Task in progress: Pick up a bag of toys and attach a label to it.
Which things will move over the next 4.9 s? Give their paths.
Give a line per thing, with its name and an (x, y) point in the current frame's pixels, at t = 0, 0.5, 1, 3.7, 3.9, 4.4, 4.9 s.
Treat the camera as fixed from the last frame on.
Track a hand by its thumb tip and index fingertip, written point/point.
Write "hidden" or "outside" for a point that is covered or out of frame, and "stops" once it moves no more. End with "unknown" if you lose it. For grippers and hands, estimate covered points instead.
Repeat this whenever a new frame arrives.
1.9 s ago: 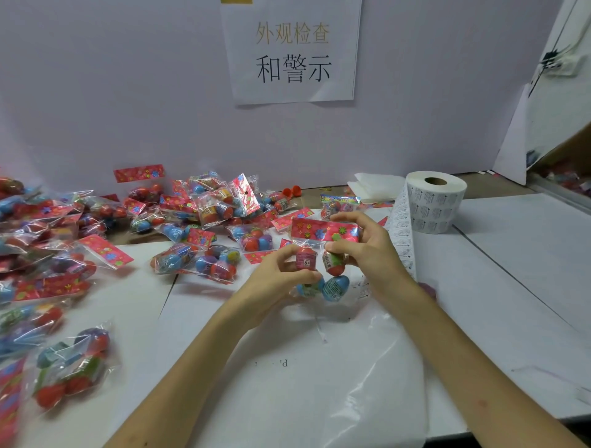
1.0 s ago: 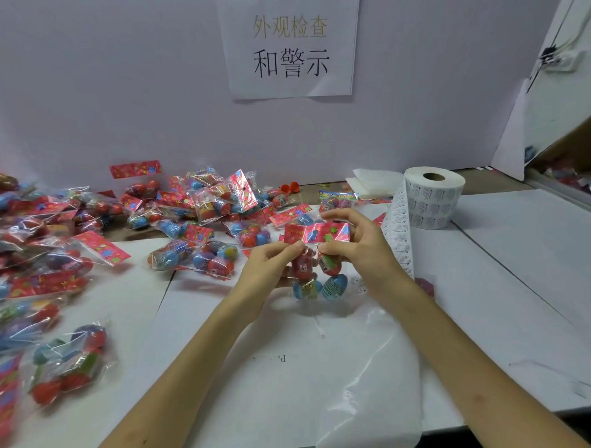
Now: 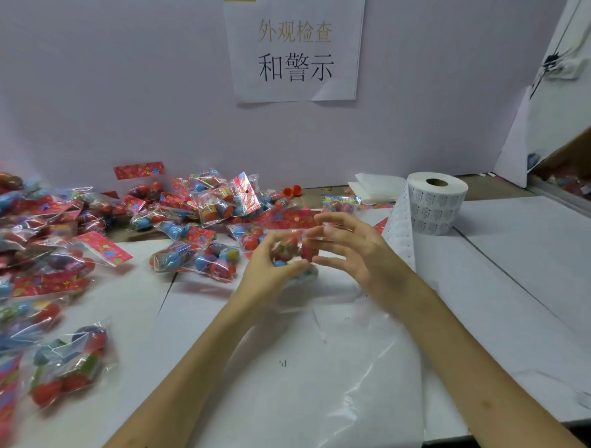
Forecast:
clear bag of toy eggs (red, green, blue) with red header: (293, 248) (281, 251) (292, 273) stops
white strip of warning labels trailing from a roll: (399, 254) (378, 268) (361, 254) (397, 323) (385, 337) (389, 364) (389, 355)
small white warning label: hidden hidden hidden (360, 334) (348, 348) (350, 383) (353, 377)
left hand: (308, 263)/(297, 237) (298, 258)/(265, 220) (294, 249)/(280, 212) outside unknown
right hand: (327, 228)/(319, 218) (371, 234)/(404, 212) (369, 231)/(368, 221) (414, 287)/(407, 274) (403, 297)/(396, 285) (399, 317)/(394, 305) (411, 319)/(401, 301)

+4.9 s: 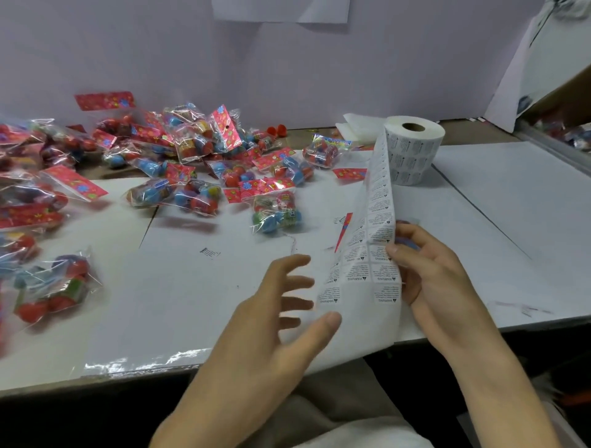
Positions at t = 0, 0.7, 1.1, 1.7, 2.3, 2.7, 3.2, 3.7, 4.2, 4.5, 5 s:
clear bag of toy eggs (red, green, blue) with red header: (273, 209) (273, 209) (273, 209) (273, 209) (273, 209) (273, 209) (273, 209) (273, 209) (274, 194) (266, 158) (241, 145)
white strip of warning labels trailing from a roll: (362, 272) (360, 267) (360, 264) (361, 259) (338, 262) stops
small white warning label: (329, 295) (331, 287) (332, 286) (333, 285) (321, 163) (322, 172) (288, 182) (314, 179) (307, 175) (311, 137) (364, 121)
left hand: (349, 322)/(323, 256) (341, 316)/(327, 261) (328, 313)/(326, 263) (330, 324)/(330, 266) (331, 300)/(330, 262) (335, 207)/(335, 172) (287, 197)/(295, 178) (265, 218)/(240, 185) (270, 208)/(256, 197) (274, 173)/(258, 166) (262, 170)/(243, 144)
right hand: (385, 243)/(377, 228) (348, 294)/(346, 272) (335, 301)/(332, 280) (338, 282)/(343, 286) (334, 162)/(330, 165) (328, 180)/(324, 167) (296, 181)/(288, 173) (316, 190)/(316, 183) (282, 209)/(301, 169) (304, 185)/(312, 144) (379, 163)/(353, 143)

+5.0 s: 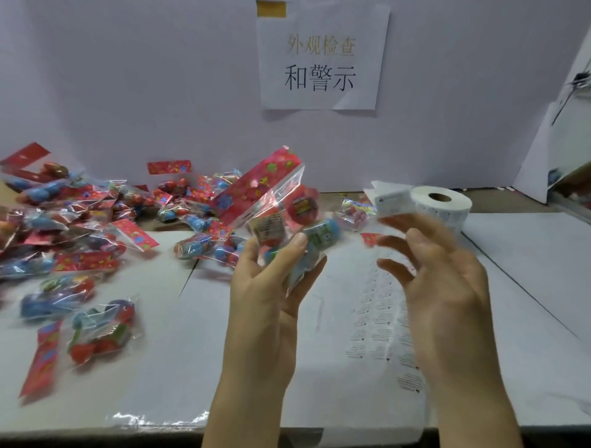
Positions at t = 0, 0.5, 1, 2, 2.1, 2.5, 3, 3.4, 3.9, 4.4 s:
clear bag of toy eggs (red, green, blue) with red header: (284, 217) (294, 228) (295, 224) (306, 227) (305, 233) (308, 227) (308, 221) (333, 213) (330, 203) (334, 207)
small white warning label: (392, 203) (346, 247) (346, 242) (349, 254) (349, 254) (343, 265) (333, 263) (351, 257) (344, 256) (337, 256)
left hand: (302, 240)/(285, 214) (323, 244)/(305, 225) (339, 241)/(311, 227) (331, 256)/(323, 233) (331, 256)/(323, 237) (322, 257)/(319, 240) (337, 276)/(297, 233) (356, 262)/(319, 229) (340, 249)/(314, 228) (353, 261)/(312, 232)
right hand: (407, 239)/(383, 220) (352, 239)/(346, 245) (346, 244)/(348, 249) (361, 242)/(357, 245) (379, 231)/(356, 232) (354, 244)/(344, 255) (344, 246)/(338, 257) (352, 246)/(358, 253) (351, 245)/(349, 247) (345, 251)/(343, 254)

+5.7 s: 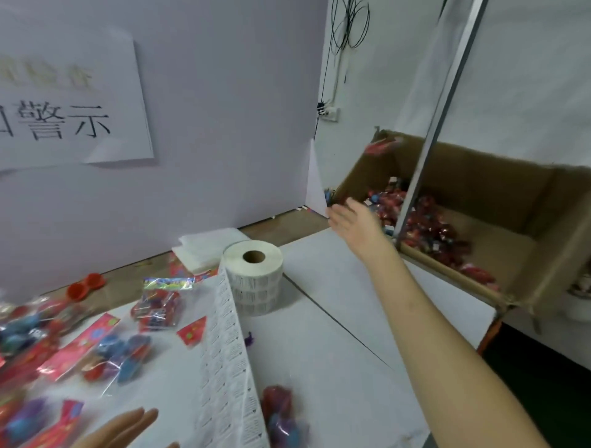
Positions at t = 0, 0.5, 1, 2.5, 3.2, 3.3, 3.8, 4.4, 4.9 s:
clear bag of toy eggs (red, green, blue) with red header: (382, 146) (385, 190) hidden hidden hidden hidden hidden hidden hidden
clear bag of toy eggs (blue, orange, purple) with red header: (109, 356) (109, 356) (92, 393) (80, 424) (117, 404) (115, 404) (119, 404) (128, 378) (120, 392)
right hand: (343, 206)/(333, 206) (146, 262)/(140, 257) (103, 414)/(73, 389) (107, 437)/(107, 396) (128, 424)/(129, 372) (119, 422)/(129, 365) (124, 402)/(125, 373) (141, 376)/(144, 352) (126, 396)/(130, 370)

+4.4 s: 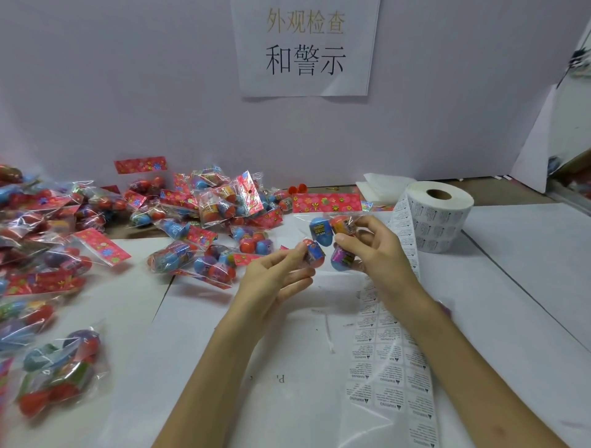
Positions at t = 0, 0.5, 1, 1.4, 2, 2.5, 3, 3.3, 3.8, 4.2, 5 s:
clear bag of toy eggs (blue, orange, purple) with red header: (328, 235) (322, 241) (307, 257) (329, 256) (328, 278) (324, 283) (313, 274) (317, 279) (318, 265) (320, 265) (333, 244)
left hand: (305, 243)/(312, 252) (308, 248)/(312, 248) (297, 261)/(289, 246) (322, 253)/(320, 244) (307, 238)/(318, 243) (304, 239)/(317, 245) (285, 233)/(292, 227) (290, 238)/(294, 229) (287, 228)/(296, 242) (304, 245)/(312, 251) (309, 243)/(300, 233)
right hand: (336, 236)/(340, 224) (327, 242)/(330, 229) (312, 268)/(317, 249) (322, 247)/(325, 244) (319, 272)/(320, 255) (306, 277)/(309, 251) (321, 244)/(314, 244) (319, 257)/(319, 242) (322, 246)/(326, 256) (326, 246)/(327, 250) (340, 238)/(342, 237)

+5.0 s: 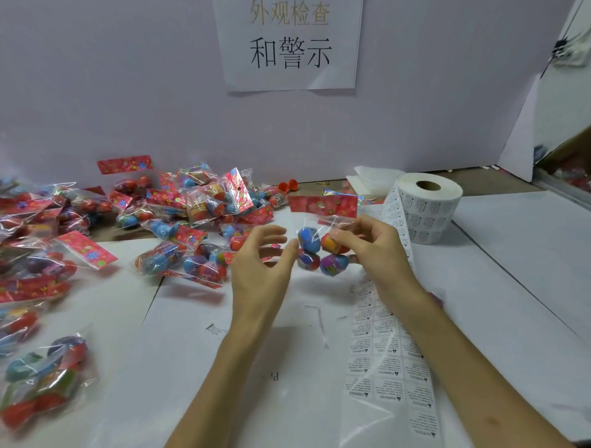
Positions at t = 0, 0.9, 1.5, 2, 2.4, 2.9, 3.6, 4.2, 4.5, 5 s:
clear bag of toy eggs (blue, orange, purple) with red header: (322, 238) (290, 258) (298, 266) stops
white strip of warning labels trailing from a roll: (386, 354) (368, 337) (353, 279) (329, 245) (321, 242) (323, 240) (374, 306) (376, 325) stops
small white warning label: (358, 387) (340, 374) (326, 302) (303, 258) (297, 244) (305, 245) (356, 211) (326, 224) (325, 230) (320, 236)
left hand: (299, 239)/(290, 229) (295, 261)/(257, 216) (346, 274)/(330, 238) (320, 264)/(291, 224) (313, 256)/(291, 212) (313, 267)/(305, 213) (358, 329)/(377, 308) (311, 238)/(328, 235) (310, 241)/(321, 235) (288, 239)/(292, 226)
right hand: (330, 233)/(333, 232) (356, 241)/(367, 222) (384, 210)/(386, 198) (342, 229)/(338, 220) (313, 256)/(316, 239) (318, 253)/(321, 247) (364, 202)/(363, 205) (320, 234)/(325, 216) (314, 244)/(321, 219) (323, 236)/(328, 236)

